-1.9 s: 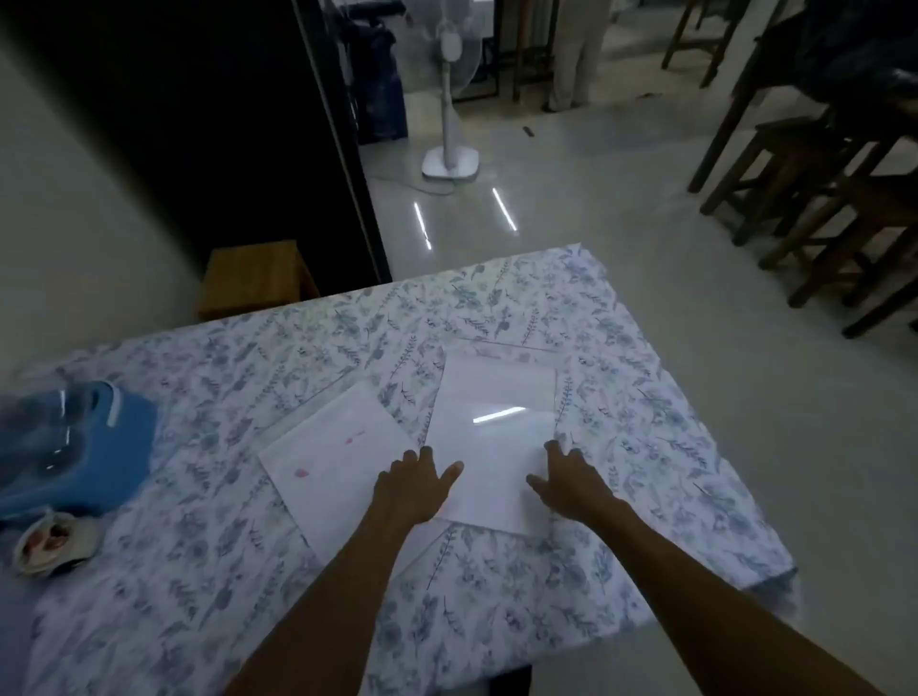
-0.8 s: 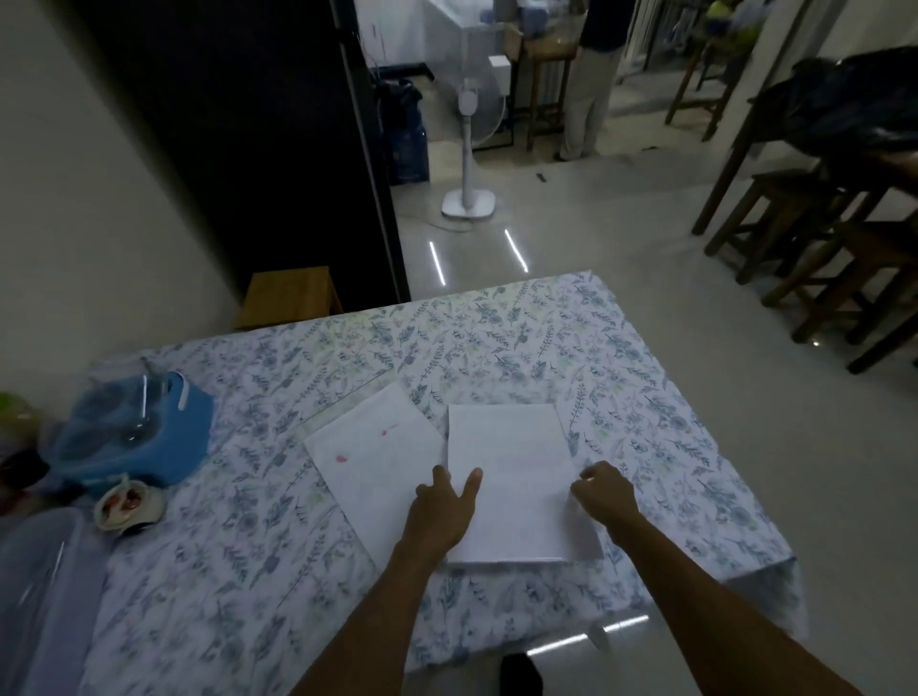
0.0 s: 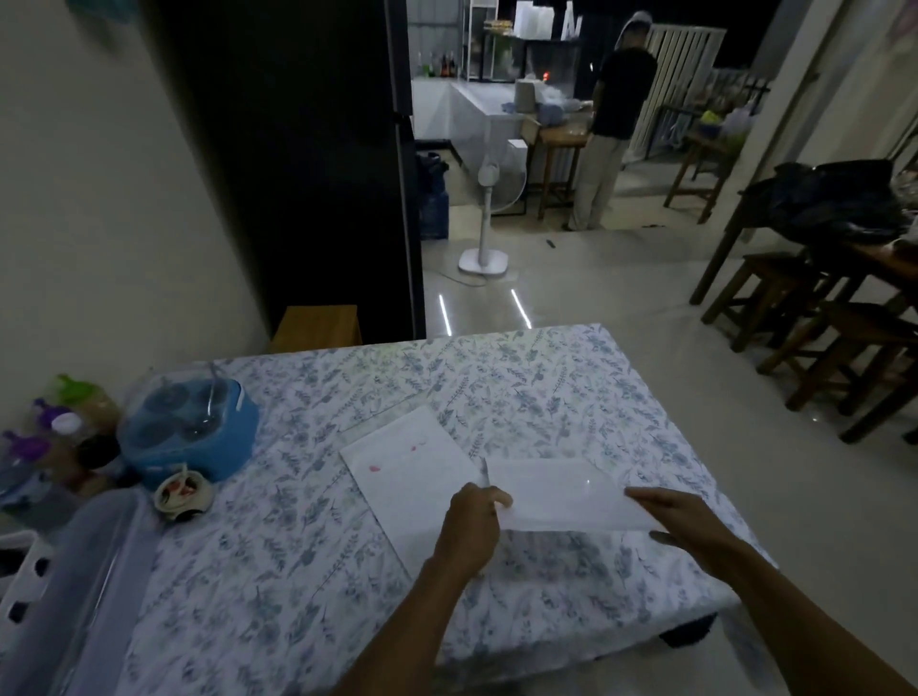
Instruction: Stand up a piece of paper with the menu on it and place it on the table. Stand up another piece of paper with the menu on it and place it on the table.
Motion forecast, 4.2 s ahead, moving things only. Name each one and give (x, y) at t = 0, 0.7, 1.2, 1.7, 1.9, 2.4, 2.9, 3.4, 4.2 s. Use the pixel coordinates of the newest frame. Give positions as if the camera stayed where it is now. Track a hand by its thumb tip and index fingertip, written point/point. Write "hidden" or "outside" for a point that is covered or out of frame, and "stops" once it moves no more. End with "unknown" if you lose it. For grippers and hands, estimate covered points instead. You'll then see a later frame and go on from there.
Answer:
Thai food menu in clear stand: (559, 494) (556, 404) (537, 379) stops
Chinese food menu in clear stand: (412, 485) (412, 485) (412, 485) (412, 485) (412, 485) (412, 485) (412, 485) (412, 489) (380, 425)
left hand: (486, 514)/(507, 502) (511, 388)/(502, 398) (494, 362)/(487, 363) (496, 360)/(487, 361) (497, 365)/(486, 370) (417, 418)/(407, 417) (392, 521)/(367, 514) (392, 536)/(365, 533) (325, 401)/(303, 392)
right hand: (641, 501)/(626, 496) (612, 398)/(611, 401) (580, 370)/(582, 374) (581, 370)/(583, 374) (581, 377)/(589, 372) (510, 420)/(527, 413) (453, 493)/(473, 482) (464, 511)/(482, 513) (444, 376)/(446, 371)

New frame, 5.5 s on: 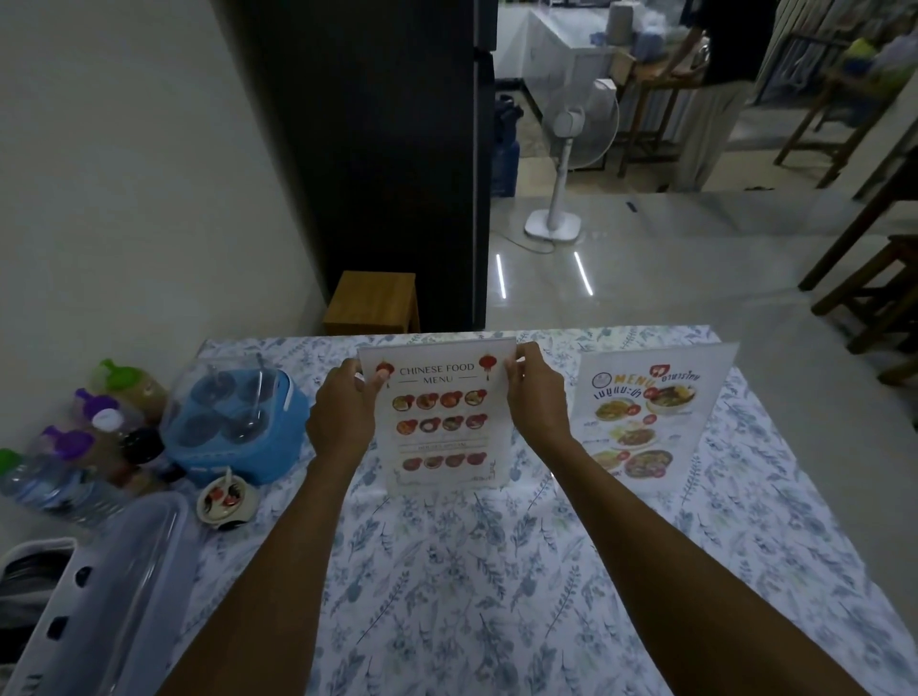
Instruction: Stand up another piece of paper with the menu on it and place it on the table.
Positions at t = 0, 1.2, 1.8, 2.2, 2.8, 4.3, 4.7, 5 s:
Thai food menu in clear stand: (643, 420) (643, 420) (643, 420) (636, 415) (678, 377) (692, 285) stops
left hand: (384, 365)/(364, 371) (468, 435)/(452, 431) (610, 422)/(574, 398) (600, 407)/(581, 391) (638, 356)/(626, 340) (671, 271)/(654, 264) (674, 278)/(655, 269) (673, 282)/(655, 267)
right hand: (513, 357)/(510, 360) (602, 430)/(597, 415) (716, 422)/(760, 389) (707, 401)/(711, 402) (758, 367)/(754, 367) (751, 271)/(751, 274) stops

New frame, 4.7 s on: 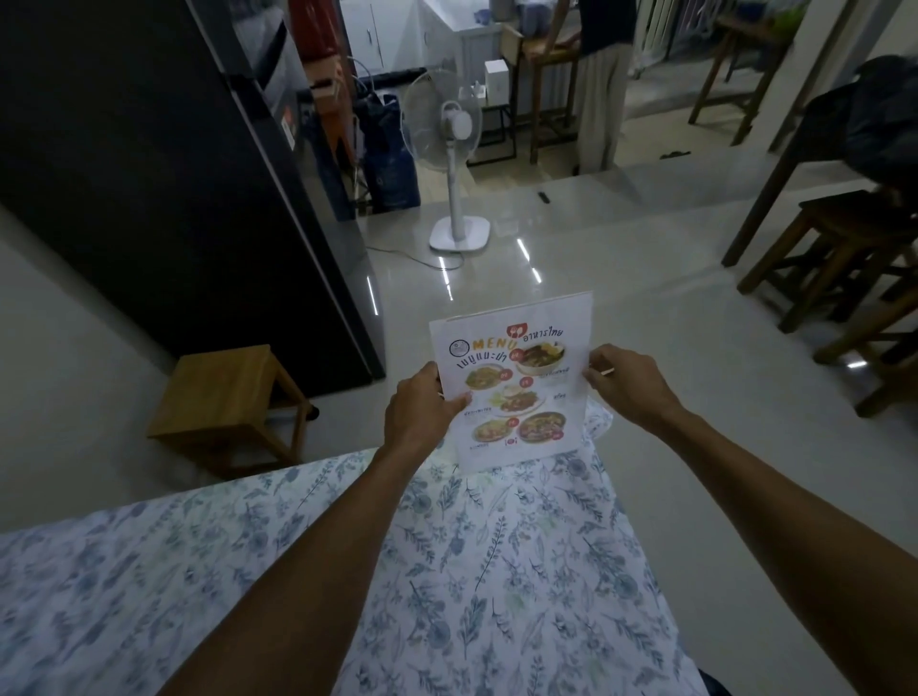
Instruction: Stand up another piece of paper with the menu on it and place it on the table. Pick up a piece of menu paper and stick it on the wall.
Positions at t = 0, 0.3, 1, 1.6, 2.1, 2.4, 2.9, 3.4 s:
left hand: (473, 396)/(451, 379) (471, 403)/(446, 381) (440, 457)/(408, 414) outside outside outside outside outside
right hand: (589, 369)/(589, 365) (585, 371)/(587, 360) (576, 430)/(581, 414) outside outside outside outside/(9, 628) outside

